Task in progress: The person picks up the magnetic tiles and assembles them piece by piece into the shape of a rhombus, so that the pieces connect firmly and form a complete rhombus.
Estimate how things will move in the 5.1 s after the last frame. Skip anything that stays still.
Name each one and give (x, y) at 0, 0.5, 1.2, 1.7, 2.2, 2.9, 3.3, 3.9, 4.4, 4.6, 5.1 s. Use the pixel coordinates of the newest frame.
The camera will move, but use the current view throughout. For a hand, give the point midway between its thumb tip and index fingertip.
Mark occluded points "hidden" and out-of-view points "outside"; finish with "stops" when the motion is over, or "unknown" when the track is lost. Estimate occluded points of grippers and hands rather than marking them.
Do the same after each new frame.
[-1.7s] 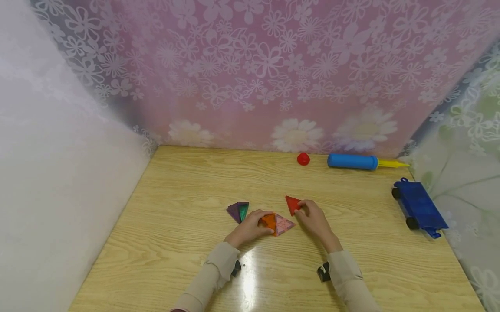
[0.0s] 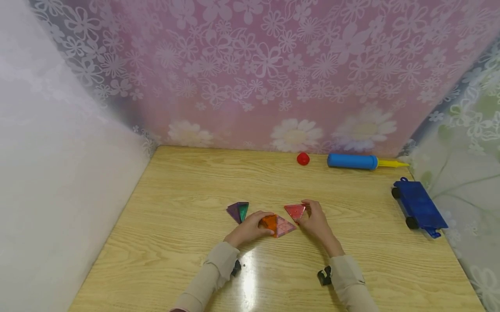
red triangular magnetic tile: (295, 211) (295, 210) (289, 213) (288, 213) (286, 214) (285, 217) (285, 222) (281, 226) stops
left hand: (280, 222) (280, 222) (280, 221) (281, 220) (284, 220) (285, 219) (285, 219) (282, 218) (280, 214) (277, 210) (255, 198)
right hand: (304, 210) (304, 208) (298, 211) (297, 210) (293, 211) (290, 215) (288, 217) (287, 216) (287, 220) stops

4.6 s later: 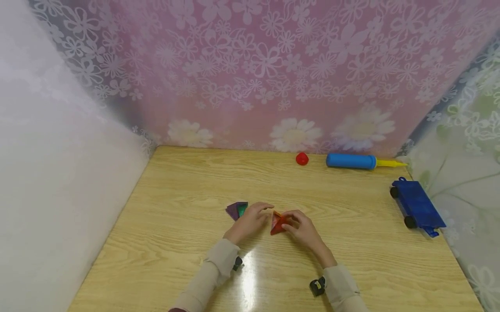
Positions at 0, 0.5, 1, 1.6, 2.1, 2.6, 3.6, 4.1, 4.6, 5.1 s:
purple and green magnetic tile pyramid: (237, 210) (237, 210) (238, 211) (245, 213) (254, 216) (261, 218) stops
left hand: (277, 210) (255, 198) (245, 208) (250, 211) (261, 213) (268, 215) unknown
right hand: (287, 221) (287, 221) (285, 222) (286, 220) (285, 217) (285, 217) (285, 217) (284, 216) (280, 213) (279, 213)

